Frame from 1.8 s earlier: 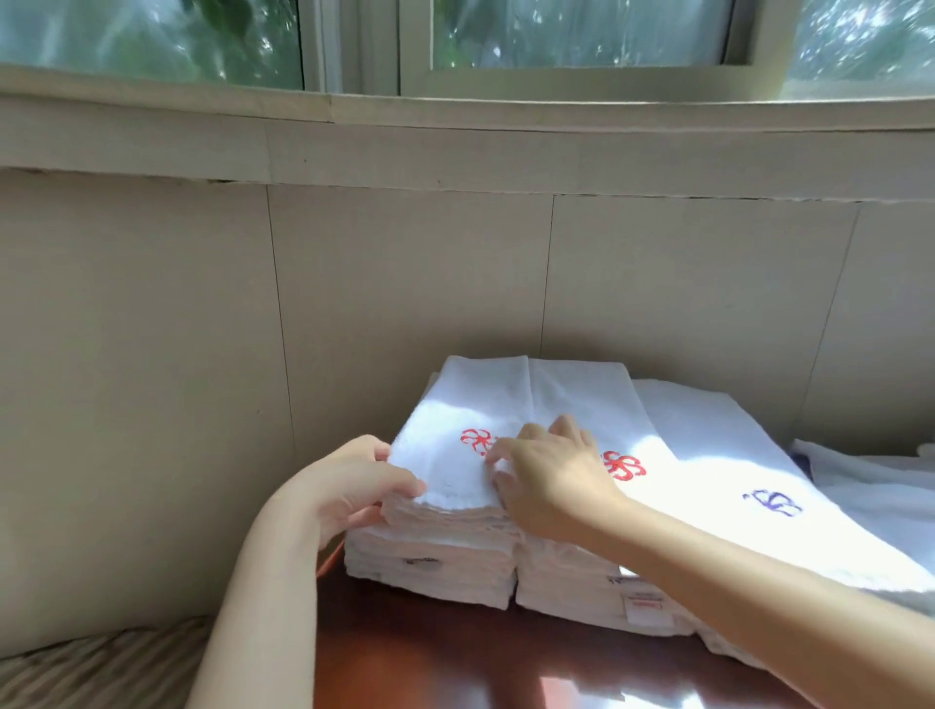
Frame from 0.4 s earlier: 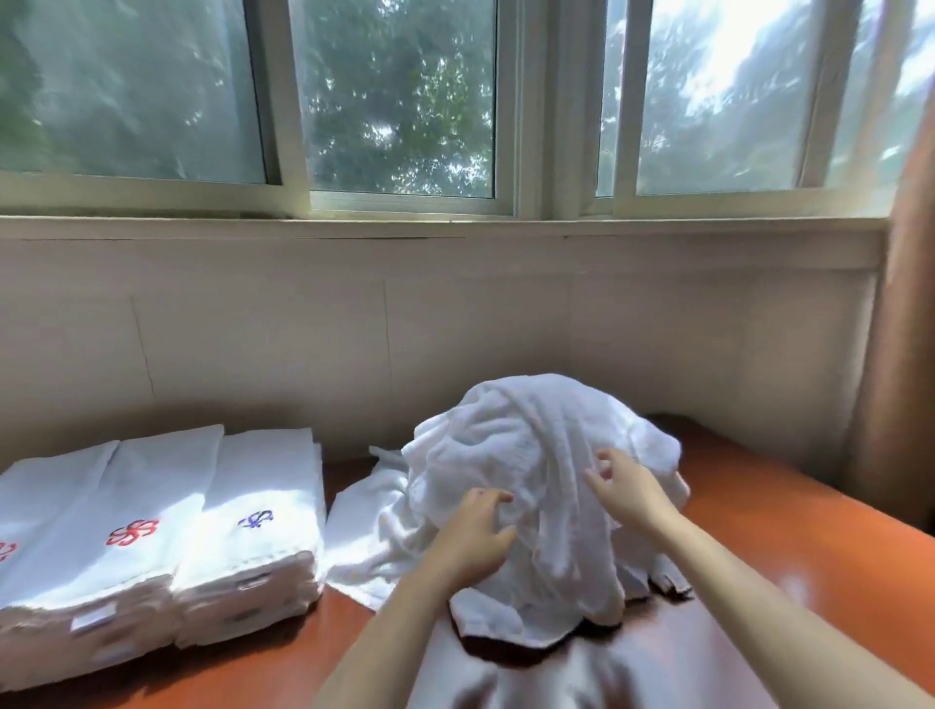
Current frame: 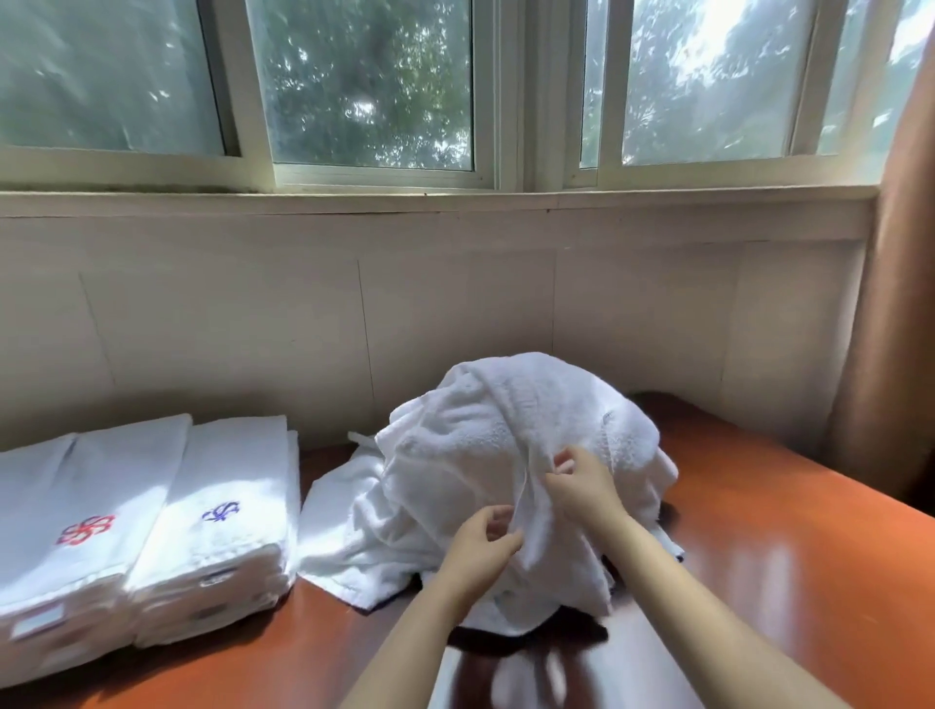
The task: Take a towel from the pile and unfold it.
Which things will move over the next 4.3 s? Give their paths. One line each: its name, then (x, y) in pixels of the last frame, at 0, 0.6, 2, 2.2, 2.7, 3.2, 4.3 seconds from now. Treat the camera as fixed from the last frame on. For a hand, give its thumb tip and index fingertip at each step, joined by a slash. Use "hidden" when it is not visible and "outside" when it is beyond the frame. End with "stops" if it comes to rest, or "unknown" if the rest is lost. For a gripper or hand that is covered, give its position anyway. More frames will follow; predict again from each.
white towel with blue flower emblem: (533, 490) (517, 595) outside outside (191, 702) outside outside
white towel with dark red flower emblem: hidden (695, 637) (695, 637) (628, 600) (621, 507) (510, 514) (510, 514)
pile of crumpled white towels: (446, 475) (446, 475) (446, 475) (545, 445) (527, 438) (481, 465) (481, 465)
left hand: (521, 532)/(524, 513) (500, 529)/(521, 497) outside outside outside outside outside
right hand: (542, 462)/(547, 472) (537, 598)/(520, 583) (473, 669)/(465, 555) (506, 602)/(488, 517) (527, 495)/(507, 439) outside outside

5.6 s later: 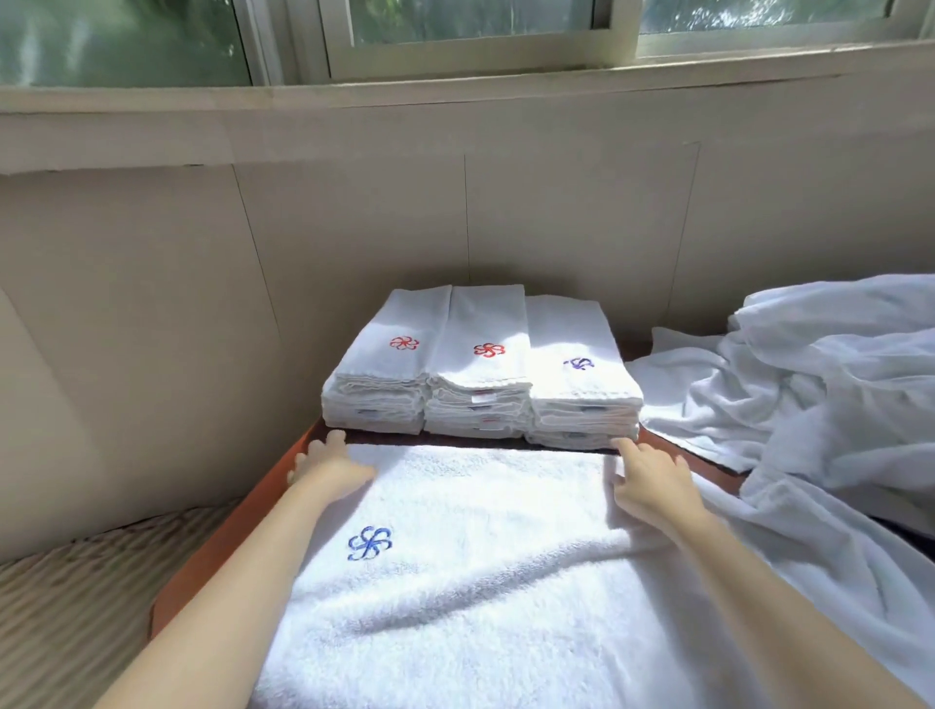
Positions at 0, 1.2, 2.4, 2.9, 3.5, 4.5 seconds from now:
white towel with blue flower emblem: (519, 577) (528, 634) (520, 571) (530, 630) (538, 643) (605, 624)
left hand: (367, 465)/(335, 435) (331, 608)/(394, 517) (309, 429)/(334, 422) (243, 533)/(270, 532) (700, 557)/(688, 595) (867, 630)/(894, 572)
right hand: (618, 468)/(615, 444) (577, 619)/(573, 608) (696, 488)/(678, 484) (700, 576)/(698, 601) (831, 561)/(803, 550) outside/(921, 541)

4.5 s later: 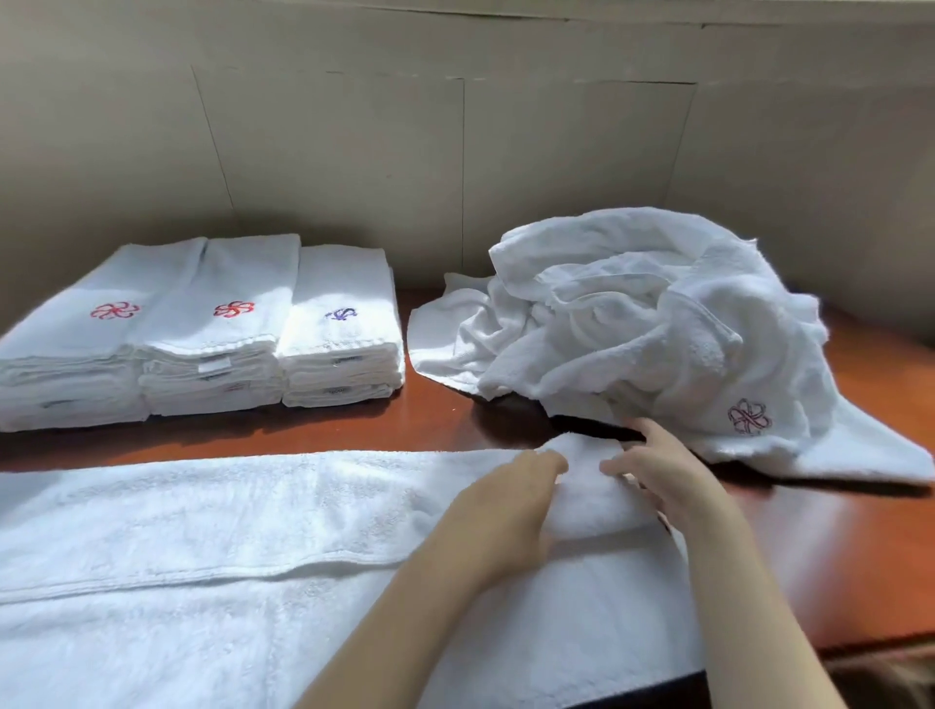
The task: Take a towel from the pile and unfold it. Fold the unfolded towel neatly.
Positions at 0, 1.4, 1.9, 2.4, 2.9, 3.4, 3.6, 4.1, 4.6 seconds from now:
white towel with blue flower emblem: (336, 577) (380, 550) (370, 552) (388, 558) (360, 563) (319, 557) (301, 574) (287, 560) (238, 526)
left hand: (542, 517)/(566, 463) (366, 499)/(352, 444) (367, 502)/(352, 447) (390, 514)/(365, 451) (205, 481)/(188, 443) outside/(3, 620) outside outside outside
right hand: (607, 470)/(605, 430) (652, 409)/(651, 392) (654, 458)/(668, 443) (620, 430)/(627, 412) (444, 433)/(463, 410) (164, 573)/(173, 535) outside/(34, 678) (238, 613)/(186, 577) (307, 463)/(288, 450)

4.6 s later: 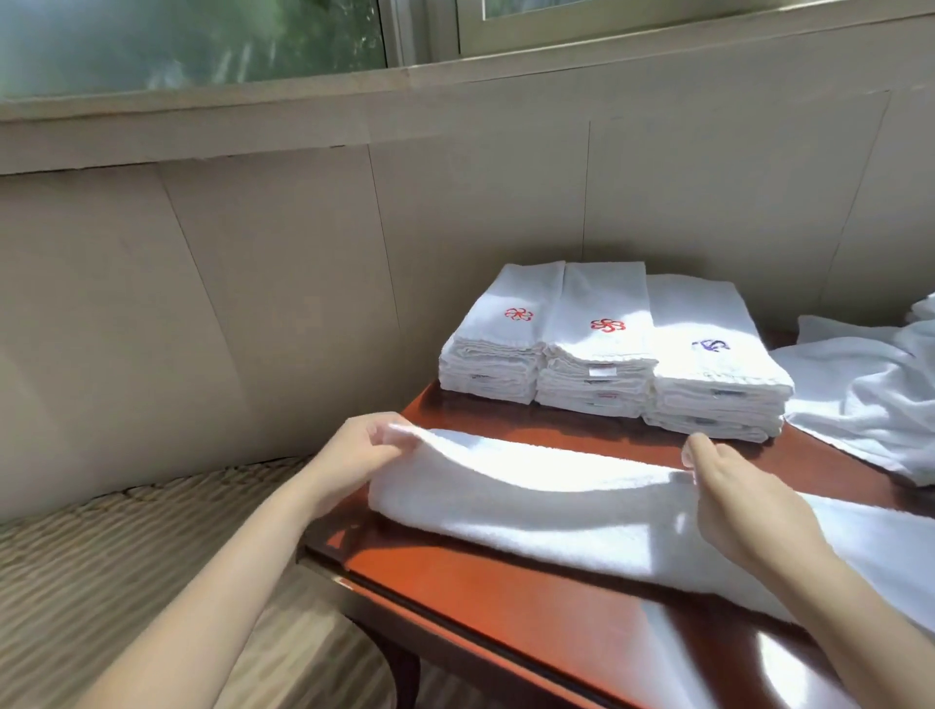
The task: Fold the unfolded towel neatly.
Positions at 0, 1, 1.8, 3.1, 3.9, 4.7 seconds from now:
white towel with blue flower emblem: (657, 526) (685, 529) (745, 571) (781, 583) (785, 587) (739, 569)
left hand: (412, 445)/(425, 443) (423, 443)/(425, 411) (659, 485)/(649, 469) (865, 552)/(852, 536) (855, 561)/(843, 545) (928, 597)/(874, 525)
right hand: (716, 489)/(697, 470) (699, 466)/(738, 476) outside outside outside outside

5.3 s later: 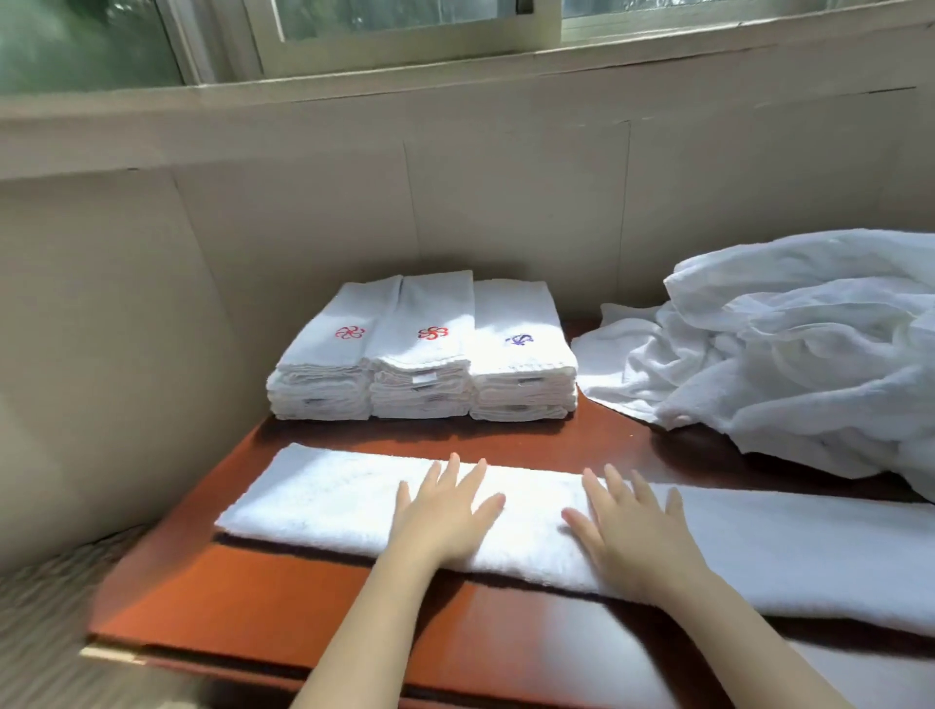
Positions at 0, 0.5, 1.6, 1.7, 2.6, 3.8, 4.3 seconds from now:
white towel with blue flower emblem: (584, 534) (572, 525) (558, 538) (590, 546) (822, 562) (781, 540) (780, 552)
left hand: (496, 494)/(482, 459) (450, 465)/(449, 466) (324, 452)/(308, 427) (419, 435)/(419, 397) (625, 499)/(597, 459) (622, 513)/(547, 466) (650, 514)/(638, 493)
right hand: (566, 510)/(587, 466) (604, 469)/(588, 471) (502, 509)/(501, 496) (561, 433)/(531, 457) outside outside (719, 501)/(751, 481)

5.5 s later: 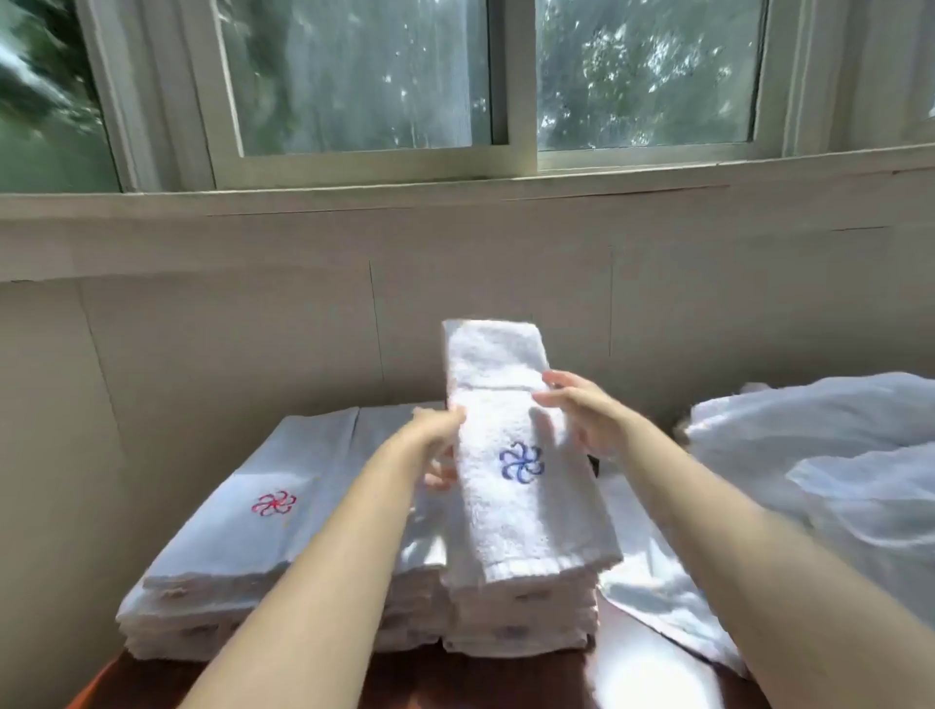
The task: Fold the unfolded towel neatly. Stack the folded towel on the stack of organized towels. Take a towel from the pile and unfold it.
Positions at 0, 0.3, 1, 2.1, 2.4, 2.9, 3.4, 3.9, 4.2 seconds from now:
white towel with blue flower emblem: (519, 446) (517, 476) (499, 477) (508, 471) stops
white towel with dark red flower emblem: (884, 534) (884, 534) (884, 534) outside outside outside outside outside (483, 640)
left hand: (471, 415)/(438, 417) (497, 480)/(458, 468) (515, 552)/(485, 494) outside outside outside outside outside (48, 516)/(110, 467)
right hand: (536, 405)/(535, 380) (535, 440)/(527, 431) (517, 483)/(519, 471) outside outside outside outside outside (892, 521)/(856, 509)

